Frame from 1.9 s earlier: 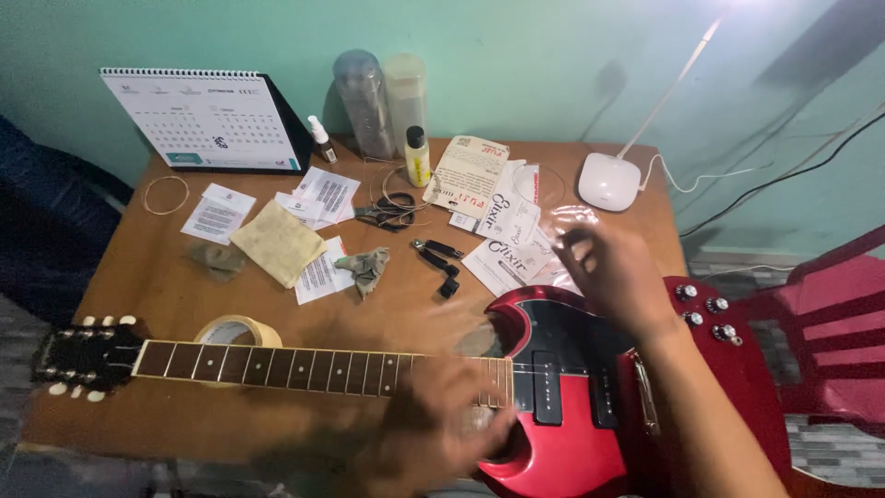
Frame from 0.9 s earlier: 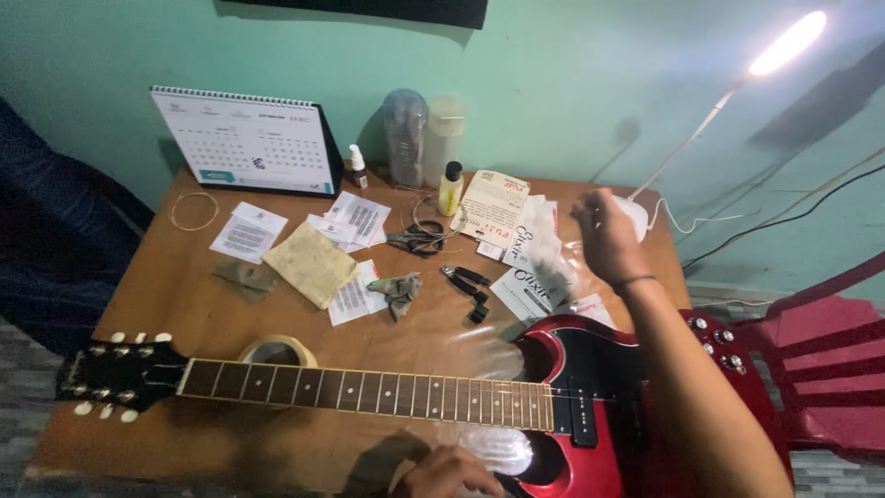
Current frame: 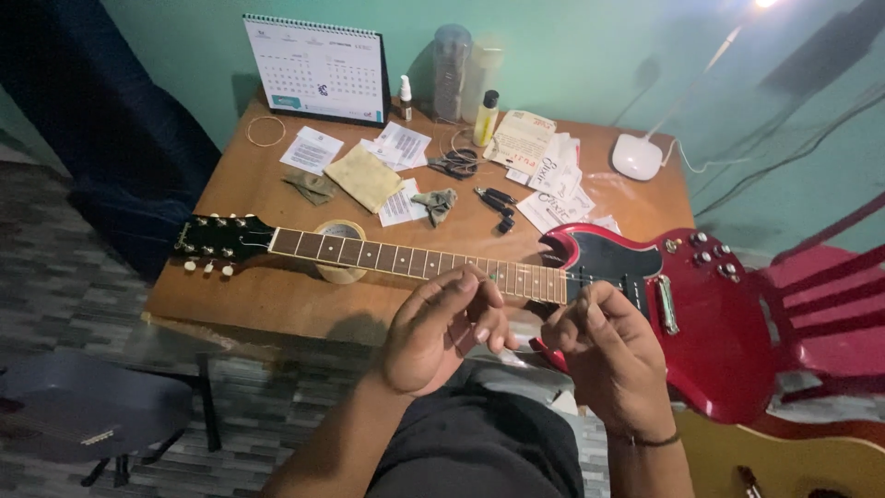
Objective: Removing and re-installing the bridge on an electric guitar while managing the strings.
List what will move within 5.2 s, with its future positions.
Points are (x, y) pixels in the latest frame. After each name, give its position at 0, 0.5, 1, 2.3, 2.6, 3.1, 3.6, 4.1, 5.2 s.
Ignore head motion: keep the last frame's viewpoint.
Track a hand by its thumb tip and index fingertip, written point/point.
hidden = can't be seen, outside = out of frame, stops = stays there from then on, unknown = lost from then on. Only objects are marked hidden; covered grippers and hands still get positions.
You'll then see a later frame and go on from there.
thin coiled guitar string with green ball end: (532, 297) (515, 299) (528, 305) (485, 323) (490, 330) (487, 342) (479, 332) (484, 319) (498, 344)
left hand: (472, 281)/(498, 304) (448, 282)/(478, 296) (475, 322)/(507, 323) (503, 334)/(513, 338) (508, 343)/(514, 357) (507, 357)/(514, 371) (522, 382)/(515, 375) (520, 373)/(513, 366) (507, 368)/(500, 368)
right hand: (589, 308)/(584, 320) (592, 355)/(569, 326) (583, 323)/(600, 291) (539, 354)/(537, 361) (538, 377)/(541, 381) (534, 403)/(541, 400) (540, 392)/(546, 398) (533, 373)/(541, 370) (516, 373)/(536, 366)

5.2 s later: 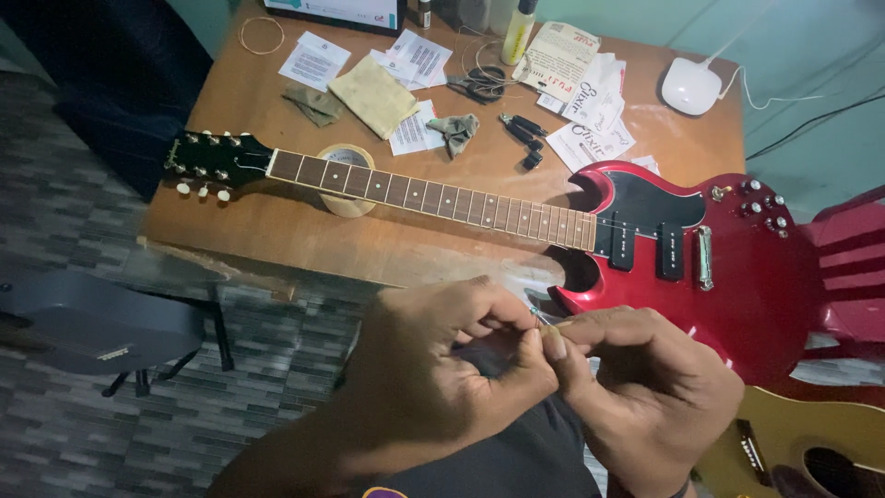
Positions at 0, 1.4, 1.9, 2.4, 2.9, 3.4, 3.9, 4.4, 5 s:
thin coiled guitar string with green ball end: (526, 307) (524, 314) (496, 287) (506, 281) (511, 261) (541, 234) (545, 250) (543, 266) (527, 275)
left hand: (536, 338)/(529, 338) (512, 339)/(496, 326) (522, 329)/(539, 336) (539, 324)/(556, 324) (520, 272)/(530, 265) (503, 198)/(548, 180) (539, 276)/(586, 210) (507, 232)/(561, 204) (473, 206)/(540, 233)
right hand: (542, 338)/(565, 332) (537, 332)/(555, 332) (572, 319)/(596, 329) (553, 305)/(549, 287) (546, 296)/(523, 294) (573, 259)/(571, 240) (554, 268)/(559, 251) (538, 325)/(547, 294) (556, 323)/(577, 294)

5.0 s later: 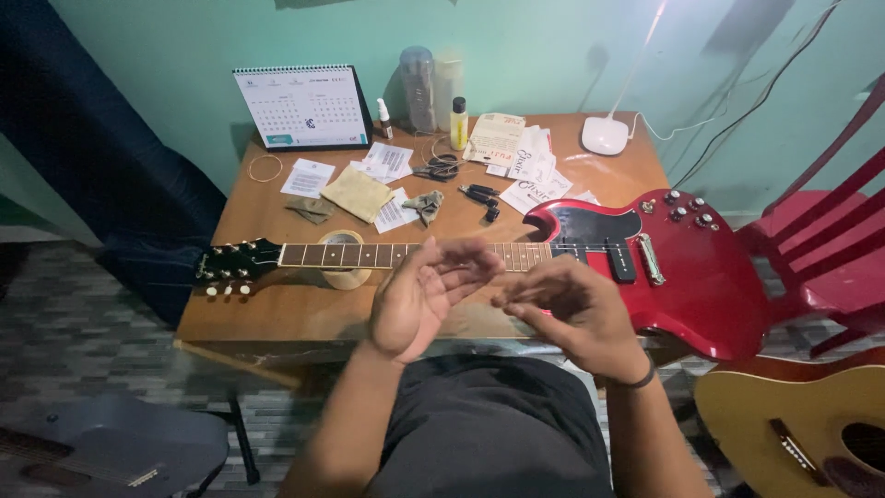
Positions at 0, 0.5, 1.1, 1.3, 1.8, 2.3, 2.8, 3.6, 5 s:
thin coiled guitar string with green ball end: (481, 279) (485, 288) (479, 276) (479, 284) (482, 280) (481, 284) (468, 287) (459, 305) (503, 324)
left hand: (430, 237)/(483, 247) (425, 266)/(477, 275) (392, 261)/(407, 276) (393, 261)/(408, 276) (380, 263)/(395, 277) (398, 264)/(410, 266) (365, 261)/(387, 253) (372, 257)/(399, 255) (467, 304)/(497, 301)
right hand: (513, 313)/(521, 285) (544, 303)/(564, 253) (556, 298)/(559, 271) (558, 300)/(556, 283) (566, 302)/(563, 334) (556, 281)/(543, 290) (550, 308)/(540, 294) (499, 345)/(517, 312) (510, 355)/(520, 349)

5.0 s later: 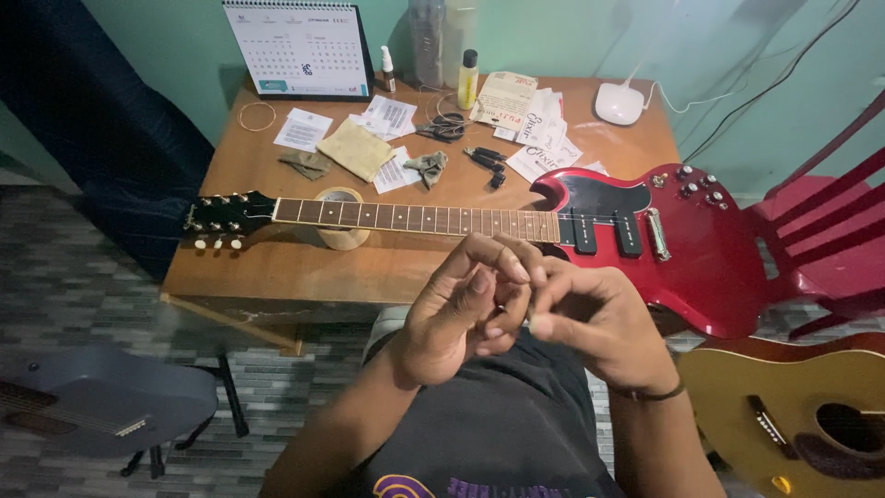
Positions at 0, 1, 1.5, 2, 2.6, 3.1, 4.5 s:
thin coiled guitar string with green ball end: (519, 297) (518, 254) (507, 249) (511, 246) (506, 240) (502, 227) (493, 272)
left hand: (486, 275)/(516, 273) (486, 260)/(500, 279) (468, 246)/(481, 264) (489, 264)/(493, 213) (479, 250)/(492, 211) (475, 240)/(500, 226) (456, 226)/(469, 258)
right hand: (523, 329)/(532, 324) (555, 268)/(541, 209) (560, 243)/(538, 220) (546, 246)/(541, 221) (535, 263)/(539, 219) (524, 263)/(519, 206) (523, 312)/(508, 327)

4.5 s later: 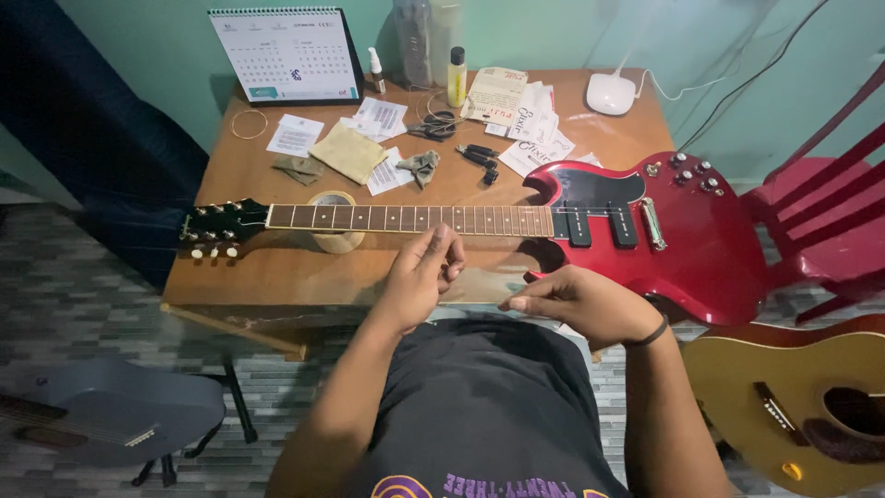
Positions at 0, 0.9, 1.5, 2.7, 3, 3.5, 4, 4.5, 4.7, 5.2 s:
thin coiled guitar string with green ball end: (484, 270) (506, 251) (515, 248) (495, 242) (490, 235) (491, 242) (497, 246) (489, 273) (488, 261) (490, 279)
left hand: (445, 225)/(460, 257) (475, 243)/(500, 249) (496, 251)/(511, 254) (465, 245)/(489, 236) (466, 242)/(487, 240) (469, 247)/(474, 257) (467, 242)/(477, 260) (446, 235)/(455, 252) (408, 222)/(420, 237) (429, 231)/(446, 242)
right hand: (514, 308)/(501, 324) (534, 243)/(543, 239) (542, 233)/(564, 247) (517, 251)/(530, 256) (512, 262)/(523, 253) (513, 267)/(534, 266) (509, 272)/(519, 257) (504, 295)/(522, 257) (548, 276)/(563, 245) (532, 307)/(537, 304)

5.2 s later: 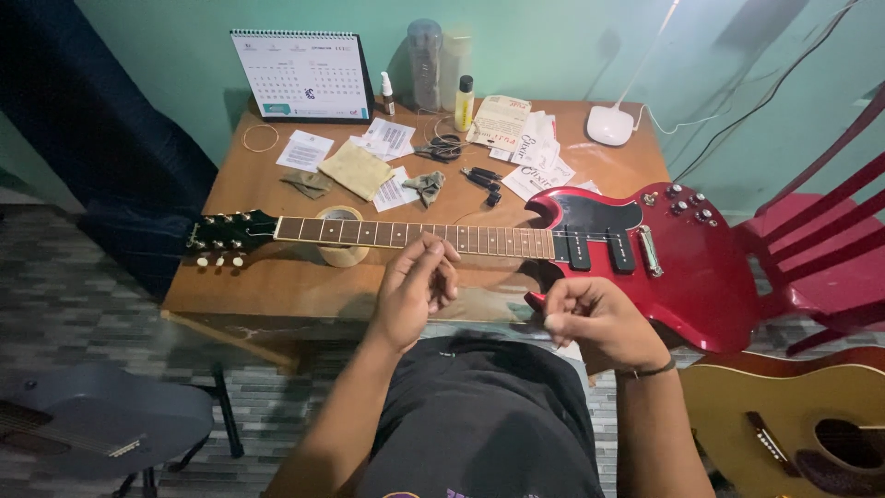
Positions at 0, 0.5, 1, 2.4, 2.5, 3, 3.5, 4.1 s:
thin coiled guitar string with green ball end: (498, 293) (517, 261) (503, 253) (499, 260) (492, 258) (470, 264) (494, 268) (490, 271)
left hand: (440, 244)/(456, 255) (467, 261)/(479, 279) (458, 252)/(471, 268) (456, 250)/(470, 269) (437, 241)/(450, 260) (407, 235)/(420, 246) (475, 270)/(484, 290) (458, 260)/(471, 280)
right hand: (538, 323)/(542, 320) (564, 250)/(585, 254) (536, 279)/(553, 281) (532, 270)/(544, 232) (539, 273)/(549, 226) (541, 289)/(525, 305) (519, 264)/(548, 282) (518, 282)/(545, 228)

